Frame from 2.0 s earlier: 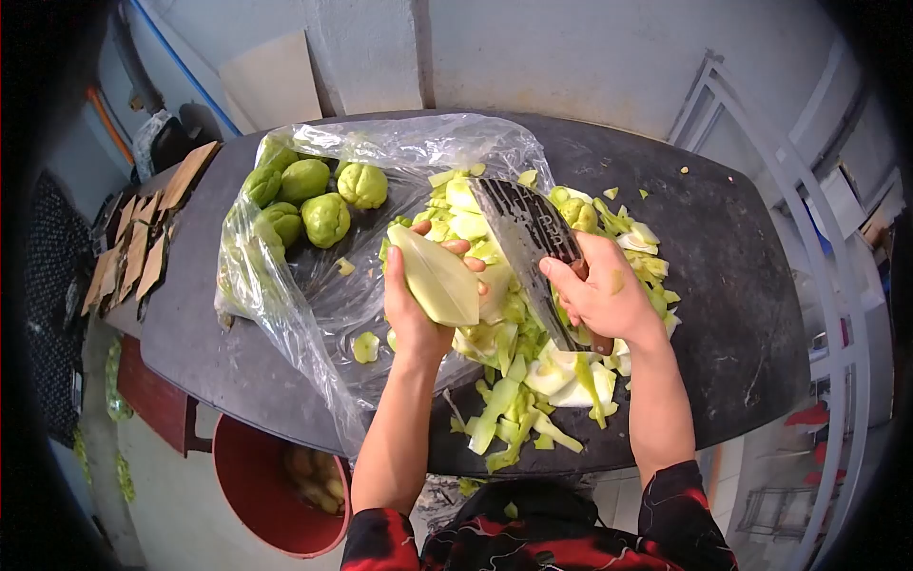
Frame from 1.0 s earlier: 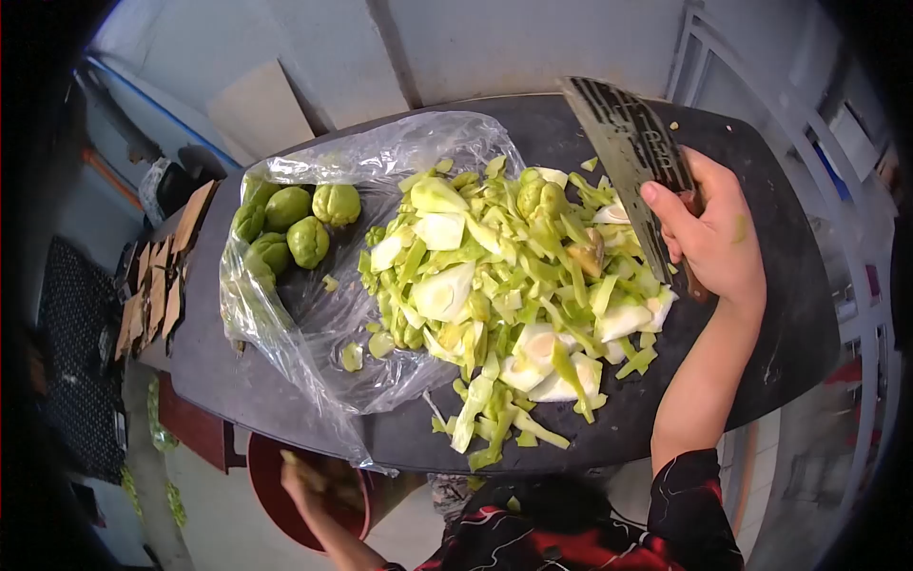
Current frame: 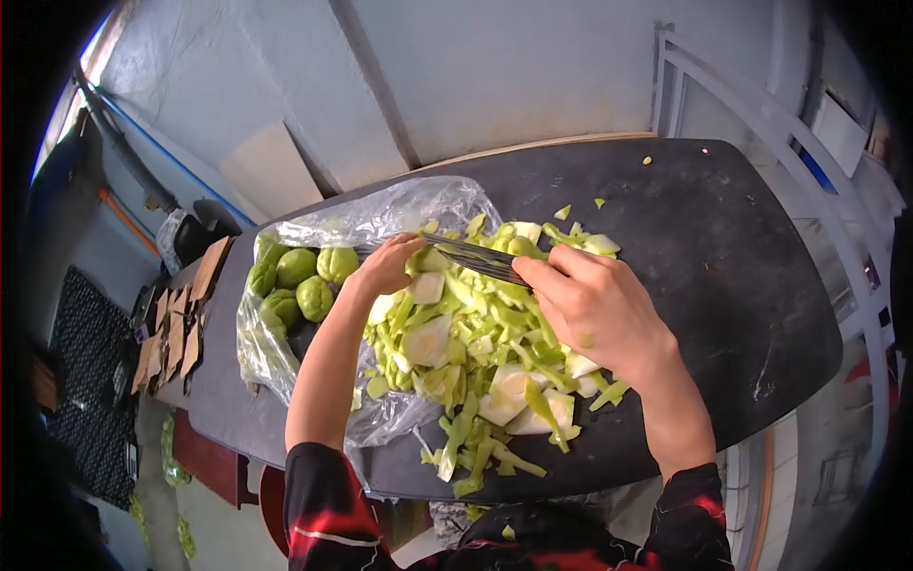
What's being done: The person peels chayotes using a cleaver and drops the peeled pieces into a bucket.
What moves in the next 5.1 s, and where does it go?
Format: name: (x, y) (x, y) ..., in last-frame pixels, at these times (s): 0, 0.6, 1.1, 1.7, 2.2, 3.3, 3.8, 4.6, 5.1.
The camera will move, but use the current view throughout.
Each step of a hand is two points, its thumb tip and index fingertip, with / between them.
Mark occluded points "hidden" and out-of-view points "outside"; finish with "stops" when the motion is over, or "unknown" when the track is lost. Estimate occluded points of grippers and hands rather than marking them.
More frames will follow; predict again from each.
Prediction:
cleaver with dark patterned blade: (485, 261) (490, 269) (450, 323) (445, 326) (442, 329) (436, 331) (384, 381) (384, 375) (376, 372)
peeled chayote half: (422, 257) (403, 238) (394, 301) (403, 317) (412, 326) (416, 335) (359, 332) (369, 334) (369, 332)
left hand: (407, 273)/(428, 240) (415, 244)/(416, 239) (343, 292)/(385, 273) (343, 310)/(386, 295) (356, 316)/(395, 302) (357, 311)/(402, 300) (306, 342)/(334, 308) (320, 346)/(351, 313) (318, 341)/(350, 310)
right hand: (543, 289)/(531, 273) (525, 292)/(531, 282) (460, 330)/(472, 328) (448, 333)/(461, 328) (442, 335)/(457, 336) (437, 336)/(443, 329) (413, 401)/(404, 391) (416, 396)/(408, 385) (405, 394)/(401, 383)

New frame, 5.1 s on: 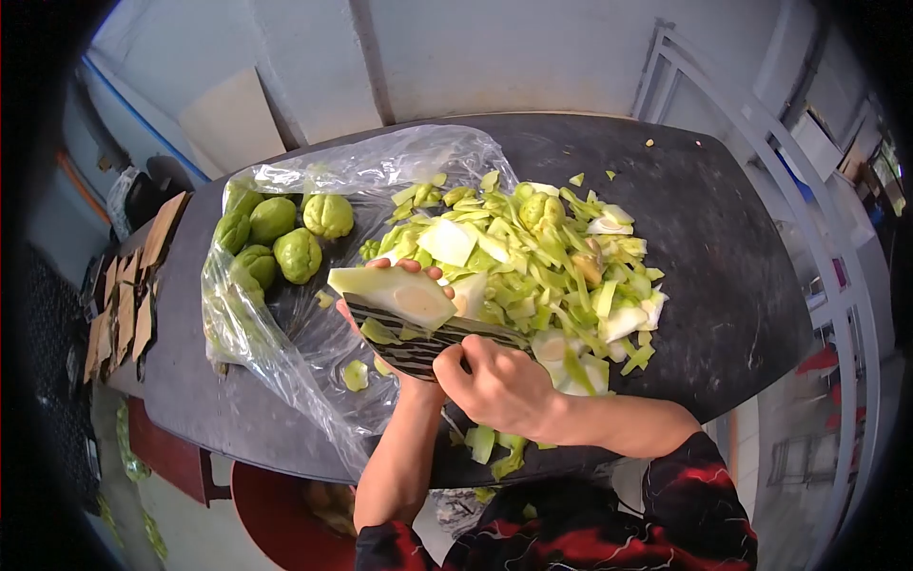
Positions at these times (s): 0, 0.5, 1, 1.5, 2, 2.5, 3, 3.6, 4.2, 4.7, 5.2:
cleaver with dark patterned blade: (421, 343) (426, 312) (478, 276) (539, 255) (612, 273) (613, 278) (602, 274) (601, 306) (532, 339) (531, 289) (509, 280)
peeled chayote half: (395, 294) (401, 292) (388, 284) (321, 309) (320, 508) hidden hidden hidden hidden hidden hidden
whole green chayote: (328, 214) (328, 214) (328, 214) (328, 214) (328, 214) (328, 214) (334, 212) (362, 206) (475, 311) (461, 328) (424, 288)
left hand: (337, 305)/(383, 264) (354, 298)/(396, 253) (336, 274)/(388, 243) (269, 298)/(311, 266) (318, 501)/(327, 511) (200, 448)/(190, 439) (358, 217)/(329, 187) (380, 223)/(352, 192) (491, 374)/(468, 271) (475, 389)/(450, 284) (372, 276)/(430, 261)
right hand: (459, 368)/(459, 355) (468, 348)/(465, 327) (499, 290)/(509, 281) (556, 279)/(558, 274) (629, 296)/(624, 276) (628, 304)/(631, 290) (631, 326)/(625, 307) (630, 329)/(638, 317) (582, 350)/(574, 335) (575, 304)/(582, 313) (554, 309)/(559, 305)

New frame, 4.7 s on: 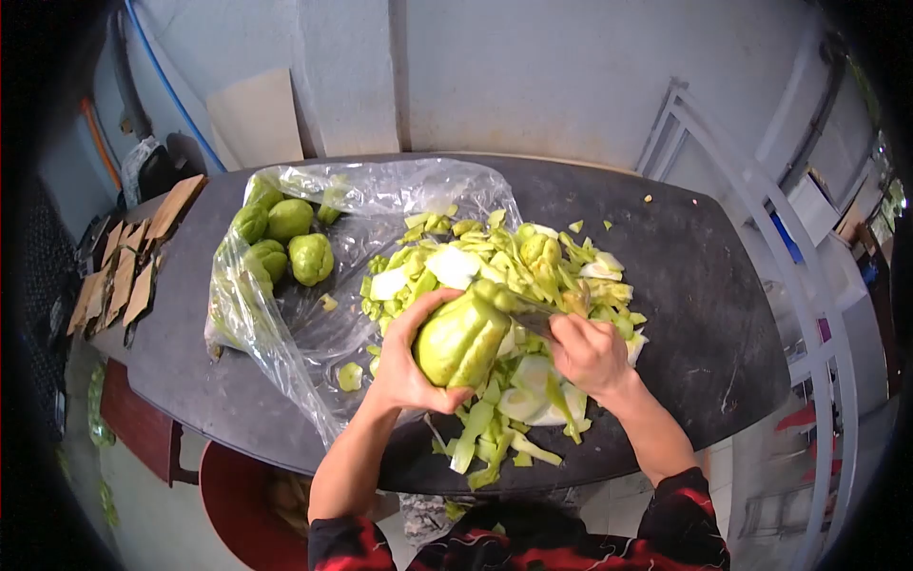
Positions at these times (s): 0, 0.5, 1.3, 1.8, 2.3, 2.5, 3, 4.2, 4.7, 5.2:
cleaver with dark patterned blade: (525, 314) (507, 303) (420, 369) (478, 319) (493, 286) (508, 269) (514, 278) (388, 365) (410, 342) (458, 270)
whole green chayote: (461, 338) (429, 302) (414, 316) (405, 317) (421, 313) (394, 305) (368, 300) (367, 309) (371, 308) (373, 302)
left hand: (468, 391)/(457, 298) (388, 282)/(438, 279) (370, 291)/(421, 287) (362, 288)/(409, 278) (374, 286)/(412, 279) (341, 286)/(383, 274) (322, 295)/(354, 270) (322, 306)/(365, 284) (327, 305)/(366, 281) (326, 303)/(359, 275)
right hand: (562, 331)/(567, 338) (543, 333)/(548, 329) (462, 372)/(457, 364) (501, 329)/(499, 324) (526, 304)/(525, 302) (534, 305)/(541, 303) (531, 313)/(542, 310) (432, 369)/(421, 361) (447, 339)/(446, 334) (500, 298)/(501, 298)

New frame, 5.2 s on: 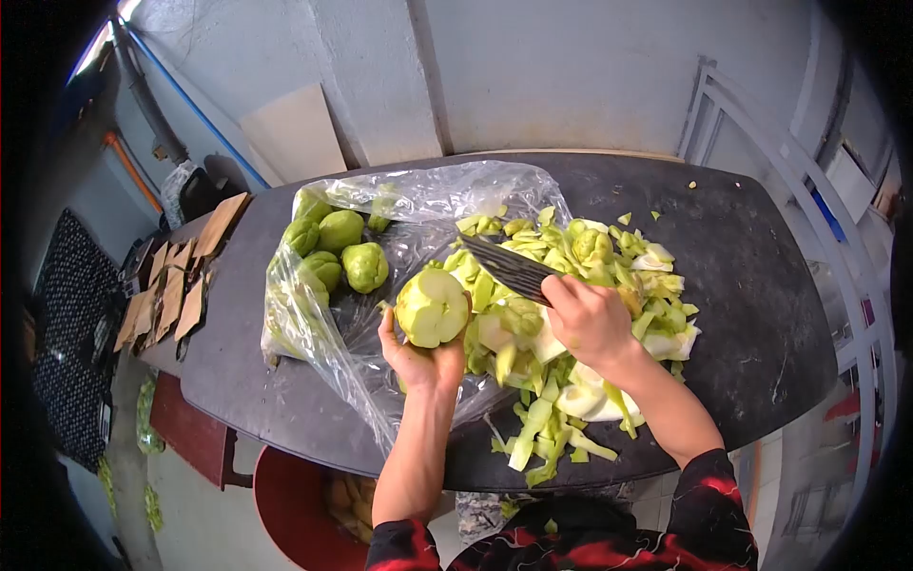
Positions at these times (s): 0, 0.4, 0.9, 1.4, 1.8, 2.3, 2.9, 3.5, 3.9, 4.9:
cleaver with dark patterned blade: (514, 271) (518, 344) (528, 348) (525, 364) (541, 340) (537, 354) (551, 311) (545, 326) (561, 295) (548, 316)
whole green chayote: (431, 307) (446, 307) (511, 306) (501, 310) (486, 310) (503, 314) (505, 344) (499, 341) (509, 329) (487, 331)
left hand: (384, 310)/(415, 282) (396, 296)/(442, 276) (463, 289)/(518, 280) (463, 297)/(506, 279) (448, 297)/(488, 275) (461, 308)/(506, 284) (476, 318)/(520, 300) (467, 313)/(509, 289) (473, 314)/(528, 294) (436, 305)/(487, 274)
right hand: (556, 296)/(557, 297) (562, 342)/(557, 335) (564, 346)/(564, 339) (569, 361)/(565, 354) (584, 339)/(581, 337) (582, 354)/(577, 346) (591, 317)/(593, 319) (582, 331)/(582, 328) (600, 306)/(601, 309) (589, 327)/(591, 329)

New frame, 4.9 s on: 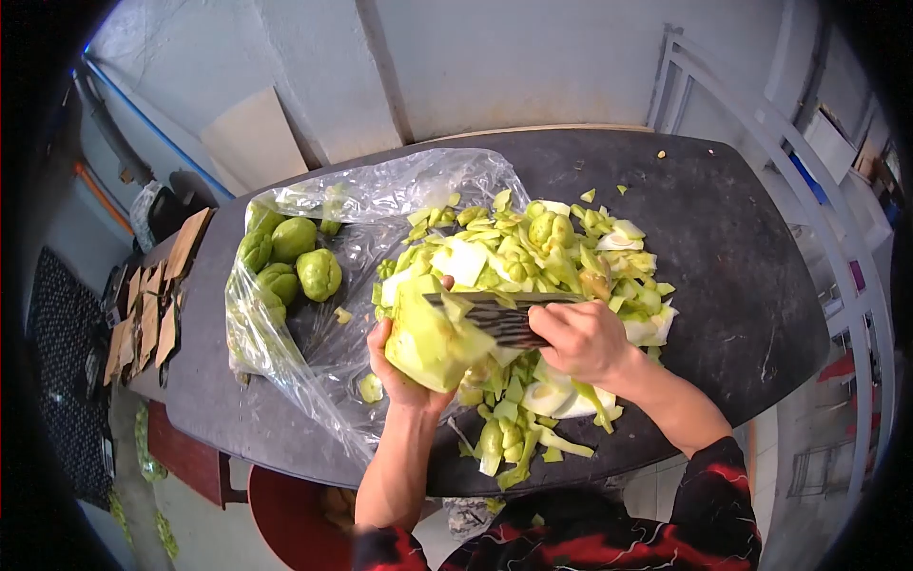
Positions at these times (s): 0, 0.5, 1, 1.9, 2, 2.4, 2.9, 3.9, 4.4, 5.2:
cleaver with dark patterned blade: (496, 317) (497, 315) (493, 316) (480, 358) (489, 323) (504, 285) (471, 363) (480, 354) stops
whole green chayote: (432, 338) (441, 345) (425, 318) (431, 324) (436, 345) (440, 343) (426, 321) (433, 329) (424, 316) (428, 326)
left hand: (374, 316)/(428, 277) (384, 321)/(438, 281) (372, 307)/(419, 279) (379, 325)/(426, 289) (377, 327)/(426, 288) (380, 333)/(446, 287) (375, 326)/(428, 291) (383, 341)/(430, 295) (380, 319)/(423, 289) (381, 346)/(425, 299)
right hand: (544, 326)/(545, 328) (548, 330)/(543, 321) (541, 323)/(545, 328) (531, 353)/(525, 347) (531, 329)/(530, 327) (551, 308)/(552, 303) (520, 354)/(518, 353) (527, 342)/(531, 341) (531, 347)/(524, 340) (525, 353)/(522, 350)

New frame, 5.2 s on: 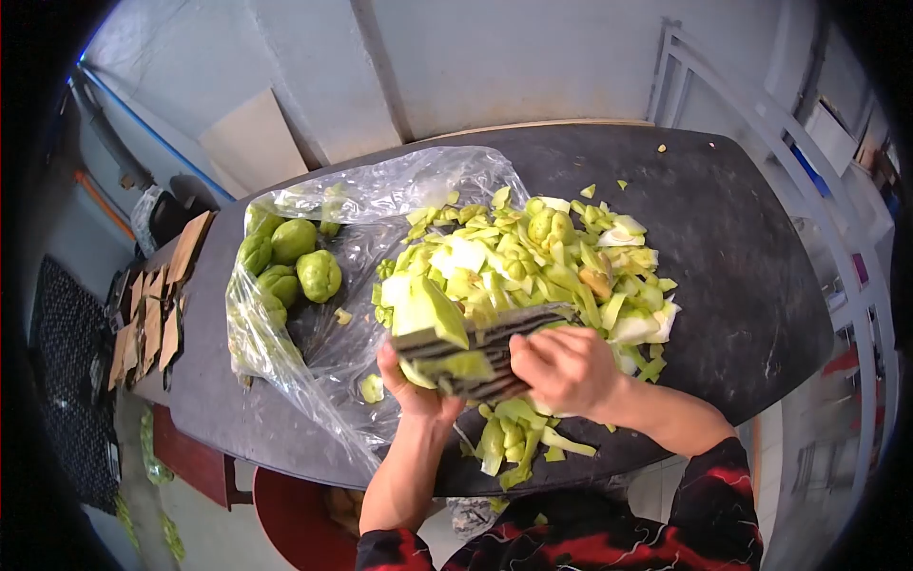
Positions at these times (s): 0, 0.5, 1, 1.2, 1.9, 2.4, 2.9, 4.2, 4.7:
cleaver with dark patterned blade: (474, 357) (494, 293) (467, 369) (464, 371) (475, 350) (490, 325) (483, 307) (478, 344) (467, 360)
left hand: (380, 348)/(423, 300) (372, 351)/(434, 289) (360, 326)/(423, 294) (358, 331)/(426, 295) (367, 345)/(415, 292) (364, 348)/(425, 284) (349, 337)/(410, 282) (366, 327)/(417, 300) (365, 337)/(421, 302)
right hand: (524, 354)/(521, 351) (543, 307)/(542, 305) (521, 360)/(515, 356) (512, 366)/(509, 363) (521, 350)/(520, 346) (526, 331)/(533, 335) (538, 324)/(539, 321) (518, 338)/(516, 335) (518, 359)/(514, 353)

